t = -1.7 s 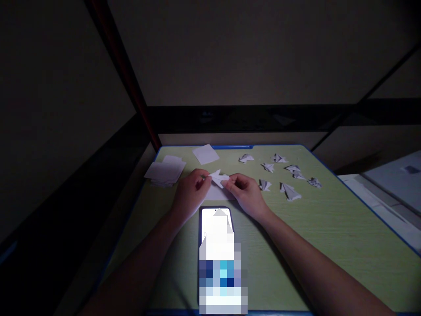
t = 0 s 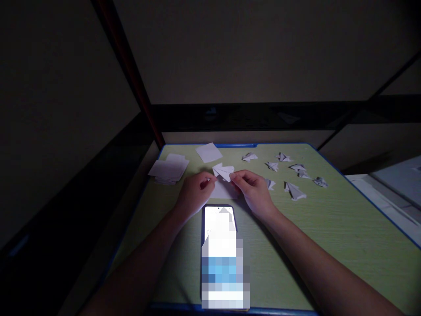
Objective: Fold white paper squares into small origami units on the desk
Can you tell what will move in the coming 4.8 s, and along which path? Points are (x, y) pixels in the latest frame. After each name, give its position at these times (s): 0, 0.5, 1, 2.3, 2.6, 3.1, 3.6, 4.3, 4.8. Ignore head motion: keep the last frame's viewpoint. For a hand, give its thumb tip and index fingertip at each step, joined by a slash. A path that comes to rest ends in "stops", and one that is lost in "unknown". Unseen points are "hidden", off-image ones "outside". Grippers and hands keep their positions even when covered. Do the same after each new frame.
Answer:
small folded white paper origami piece: (224, 172) (222, 173) (218, 174) (222, 178) stops
left hand: (213, 181)/(216, 184) (216, 172)/(220, 181) (216, 171)/(211, 185) (218, 180)/(218, 184) (215, 177)/(216, 182) (219, 176)/(215, 186) stops
right hand: (230, 175)/(231, 183) (230, 182)/(228, 183) (226, 185)/(225, 184) (224, 183)/(228, 190) (226, 183)/(230, 190) (224, 183)/(229, 190) (224, 182)/(229, 190) (223, 183)/(228, 190) (226, 179)/(231, 188)

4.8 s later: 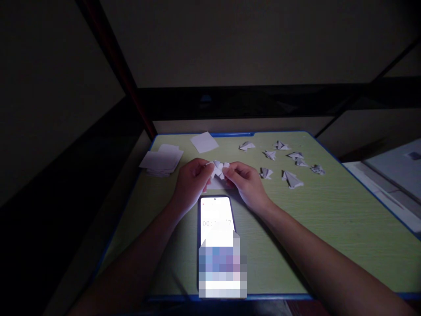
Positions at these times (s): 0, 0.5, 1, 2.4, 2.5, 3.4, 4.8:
small folded white paper origami piece: (220, 169) (220, 170) (221, 168) (221, 169) (221, 169) (220, 163) (230, 151)
left hand: (214, 166)/(211, 174) (213, 168)/(210, 180) (210, 166)/(205, 183) (211, 166)/(212, 181) stops
right hand: (222, 169)/(227, 178) (223, 169)/(227, 177) (226, 167)/(231, 175) (225, 168)/(230, 176) (225, 168)/(230, 176) (225, 166)/(227, 171) (231, 156)/(234, 159)

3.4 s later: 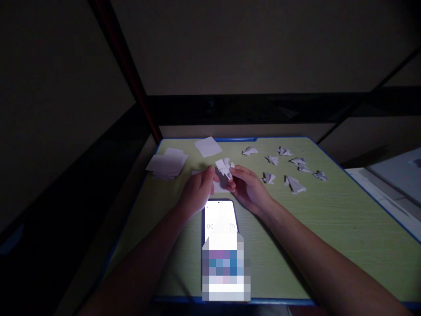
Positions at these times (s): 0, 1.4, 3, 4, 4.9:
small folded white paper origami piece: (224, 168) (235, 156) (238, 150) (228, 152) (245, 153)
right hand: (229, 170)/(231, 175) (235, 161)/(237, 164) (238, 156)/(240, 158) (229, 158)/(231, 161) (245, 159)/(247, 162)

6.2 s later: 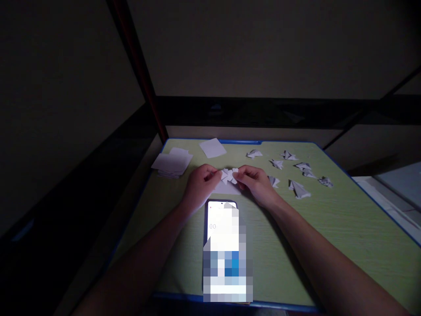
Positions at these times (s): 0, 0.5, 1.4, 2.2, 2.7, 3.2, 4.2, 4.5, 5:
right hand: (232, 174)/(238, 182) (230, 173)/(236, 180) (232, 172)/(235, 174) (233, 172)/(237, 176) (233, 173)/(236, 175) (233, 173)/(236, 176) (233, 173)/(236, 172) stops

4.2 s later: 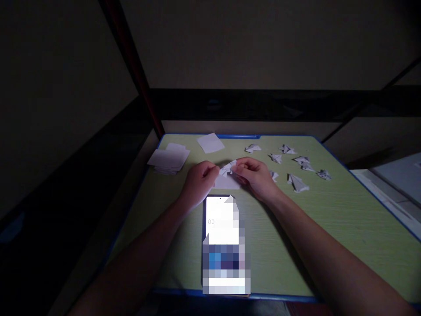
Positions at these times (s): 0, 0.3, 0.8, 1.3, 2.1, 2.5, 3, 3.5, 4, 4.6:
left hand: (218, 168)/(216, 179) (220, 168)/(216, 181) (222, 172)/(220, 181) (223, 174)/(222, 179) (223, 175)/(222, 176) (225, 179)/(222, 174) (224, 179)/(222, 174) (223, 178)/(223, 173) (223, 176)/(224, 169) (224, 176)/(226, 170)

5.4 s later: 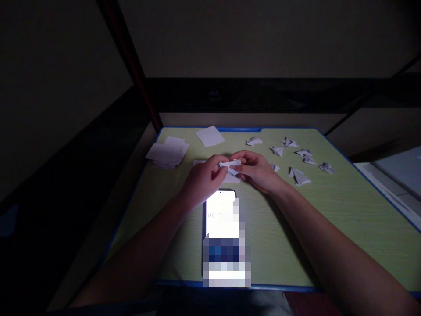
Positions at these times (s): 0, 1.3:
right hand: (231, 168)/(232, 160) (230, 168)/(233, 169)

